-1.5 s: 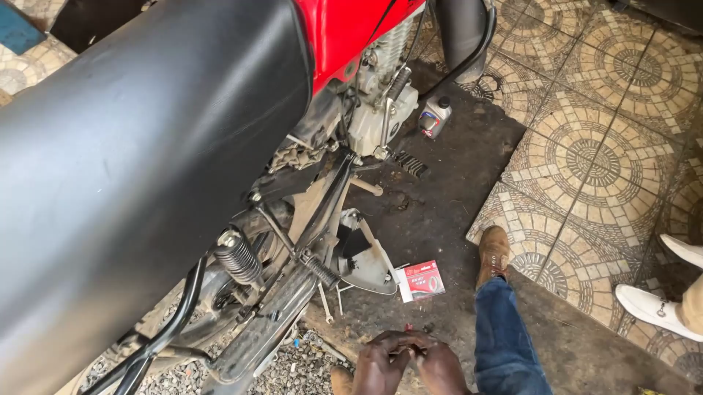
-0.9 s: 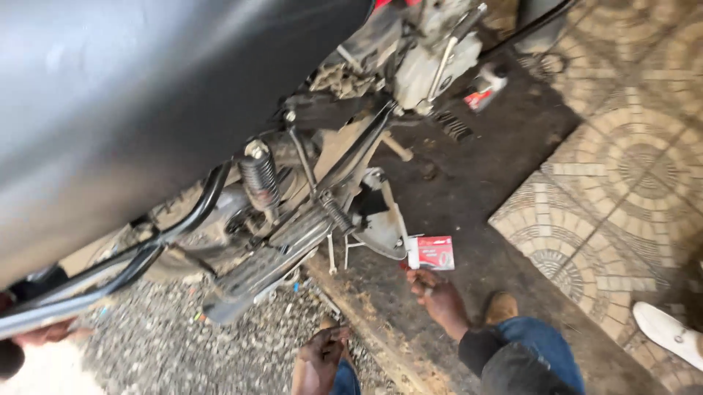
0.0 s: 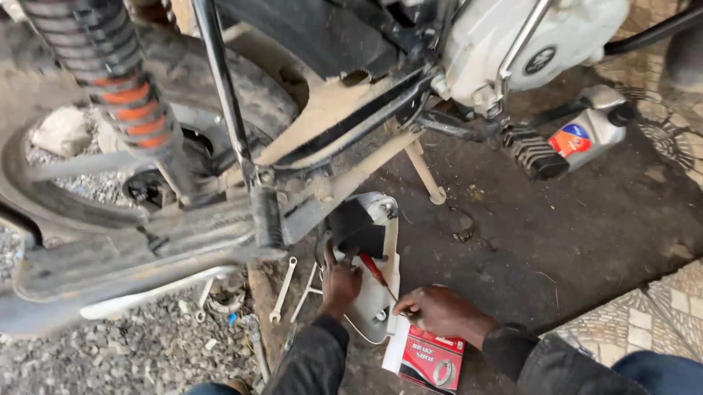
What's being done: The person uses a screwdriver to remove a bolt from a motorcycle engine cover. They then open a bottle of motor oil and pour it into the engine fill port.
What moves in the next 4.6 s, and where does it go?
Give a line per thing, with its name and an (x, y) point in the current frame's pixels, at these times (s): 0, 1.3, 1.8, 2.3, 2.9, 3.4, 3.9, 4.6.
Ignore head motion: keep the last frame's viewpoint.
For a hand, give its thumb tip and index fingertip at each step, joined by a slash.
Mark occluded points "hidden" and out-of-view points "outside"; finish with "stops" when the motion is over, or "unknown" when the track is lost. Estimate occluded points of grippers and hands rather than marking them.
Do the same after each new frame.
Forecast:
black foam air filter: (356, 230) (405, 249) (373, 252) (374, 243) (391, 265) (402, 239) (363, 264) (376, 306)
left hand: (358, 270)/(356, 246) (424, 240)/(413, 237) (362, 242)/(371, 242) (353, 225)/(373, 219) (376, 223)/(396, 231) (425, 241)/(405, 225) (366, 264)/(358, 256) (381, 299)/(354, 287)
right hand: (424, 318)/(395, 315) (409, 218)/(390, 233) (395, 253)/(363, 243) (396, 240)/(399, 251) (387, 275)/(378, 267) (421, 215)/(405, 222) (384, 272)/(372, 262) (395, 231)/(377, 216)

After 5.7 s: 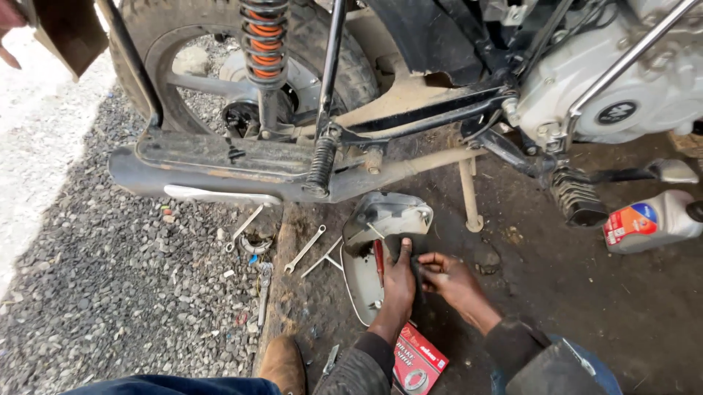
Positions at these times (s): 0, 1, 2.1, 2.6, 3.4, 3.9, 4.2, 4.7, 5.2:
black foam air filter: (409, 255) (369, 244) (457, 270) (449, 271) (428, 273) (407, 253) (399, 249) (440, 277) (403, 244)
black-handled screwdriver: (393, 245) (423, 262) (438, 234) (434, 229) (416, 232) (435, 241) (440, 247) (412, 217) (447, 257)
left hand: (407, 238)/(407, 252) (363, 223)/(377, 248) (465, 235)/(455, 238) (451, 242)/(446, 248) (437, 243)/(428, 247) (410, 218)/(410, 230) (399, 214)/(400, 227) (451, 245)/(441, 251) (393, 211)/(389, 221)
right hand: (419, 268)/(416, 262) (443, 286)/(439, 267) (467, 259)/(470, 238) (462, 253)/(460, 254) (448, 259)/(439, 259) (454, 247)/(449, 267) (455, 258)/(450, 269) (460, 270)/(456, 248) (454, 268)/(449, 262)

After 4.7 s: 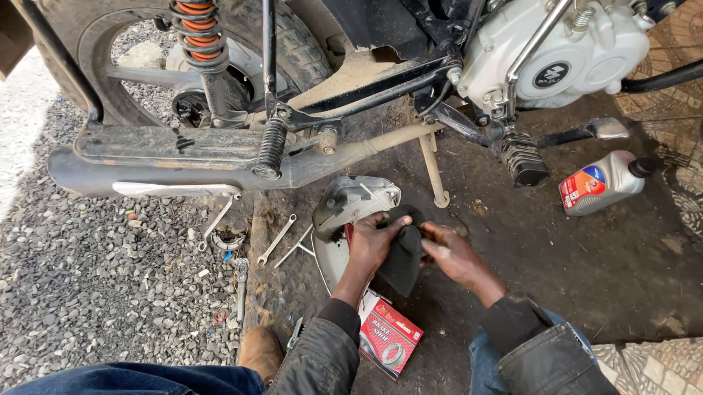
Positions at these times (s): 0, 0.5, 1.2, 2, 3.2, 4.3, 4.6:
black foam air filter: (403, 251) (367, 224) (400, 237) (388, 245) (387, 274) (359, 300) (358, 300)
black-handled screwdriver: (371, 195) (408, 231) (425, 218) (419, 207) (394, 208) (370, 221) (367, 221)
left hand: (411, 220)/(403, 226) (355, 192)/(352, 202) (415, 241)/(404, 241) (381, 218)/(379, 225) (394, 252)/(390, 252) (360, 284)/(362, 288) (356, 280)/(358, 279)
right hand: (420, 243)/(417, 222) (415, 241)/(411, 236) (428, 220)/(420, 226) (428, 227)/(412, 206) (406, 226)/(401, 230) (373, 230)/(372, 237) (376, 230)/(376, 233)

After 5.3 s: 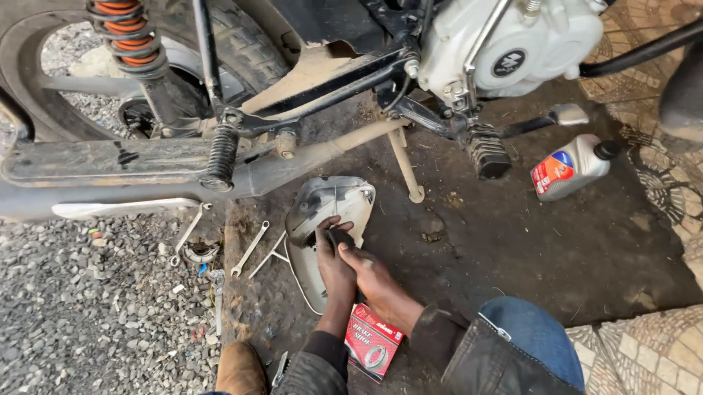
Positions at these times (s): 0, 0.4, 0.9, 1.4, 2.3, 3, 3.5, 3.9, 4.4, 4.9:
black foam air filter: (339, 239) (397, 253) (445, 266) (545, 222) (516, 219) (515, 223) (487, 214) (492, 210) (400, 254) hidden
silver motor oil bottle: (569, 168) (569, 168) (569, 168) (569, 168) (538, 172) (452, 256) (483, 275) (482, 269) (452, 252) (420, 249)
black bottle cap: (606, 150) (606, 150) (606, 150) (606, 150) (549, 168) (542, 203) (532, 249) (538, 248) (492, 226) (443, 217)
left hand: (338, 233)/(339, 219) (387, 222)/(406, 213) (438, 251)/(463, 241) (538, 200)/(554, 197) (510, 185)/(521, 178) (510, 173)/(504, 175) (505, 191)/(524, 187) (498, 172)/(529, 183) (392, 251)/(419, 233) (430, 280)/(394, 233)
right hand: (336, 240)/(329, 249) (389, 232)/(389, 228) (518, 230)/(508, 227) (587, 211)/(590, 190) (537, 181)/(548, 162) (476, 243)/(495, 227) (496, 260)/(531, 239) (501, 264)/(541, 250) (459, 235)/(502, 221) (414, 219)/(453, 223)

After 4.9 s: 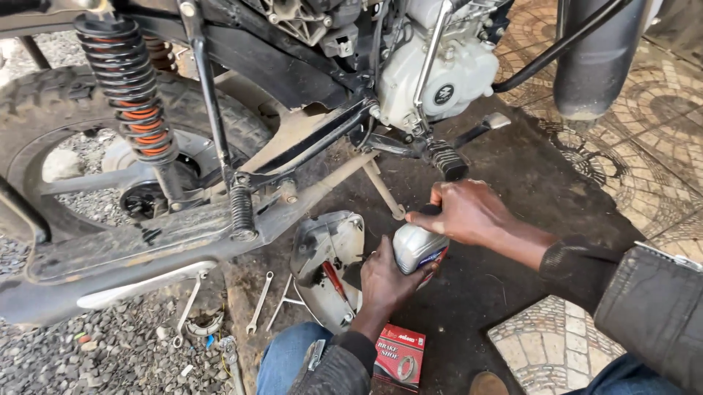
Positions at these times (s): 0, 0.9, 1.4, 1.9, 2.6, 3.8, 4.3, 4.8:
silver motor oil bottle: (418, 248) (399, 270) (401, 278) (401, 270) (386, 228) (388, 260) (373, 237) (369, 231)
black bottle cap: (431, 211) (415, 219) (417, 222) (415, 209) (395, 171) (391, 197) (383, 187) (389, 185)
left hand: (434, 269)/(394, 241) (410, 276)/(378, 244) (414, 294)/(391, 254) (413, 275)/(386, 248) (400, 232)/(371, 210) (393, 268)/(377, 234) (386, 249)/(359, 218) (387, 239)/(356, 217)
right hand: (409, 218)/(439, 215) (401, 211)/(410, 211) (400, 235)/(408, 224) (395, 211)/(416, 207) (376, 173)/(399, 178) (374, 206)/(385, 199) (365, 191)/(385, 187) (370, 189)/(394, 186)

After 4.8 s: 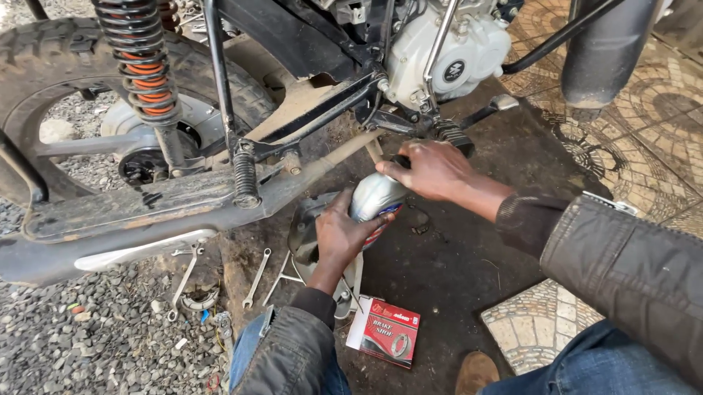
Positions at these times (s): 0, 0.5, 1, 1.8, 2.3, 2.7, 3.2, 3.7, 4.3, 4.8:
silver motor oil bottle: (376, 208) (376, 214) (379, 214) (373, 207) (360, 206) (347, 211) (356, 208) (370, 214) (371, 216) (376, 222)
black bottle cap: (398, 162) (391, 170) (400, 168) (420, 177) (396, 241) (363, 240) hidden hidden hidden hidden
left hand: (393, 216)/(362, 194) (387, 220)/(359, 197) (389, 223)/(362, 197) (382, 219)/(356, 187) (366, 216)/(338, 186) (356, 222)/(329, 185) (365, 222)/(339, 185) (380, 229)/(357, 192) (380, 229)/(358, 191) (380, 234)/(360, 196)
right hand: (379, 165)/(402, 165) (401, 183)/(375, 166) (411, 177)/(392, 168) (425, 194)/(414, 162) (394, 260)/(396, 233) (357, 255)/(369, 233) (407, 180)/(399, 176) (393, 199)/(389, 181) (403, 197)/(405, 188) (400, 192)/(404, 189)

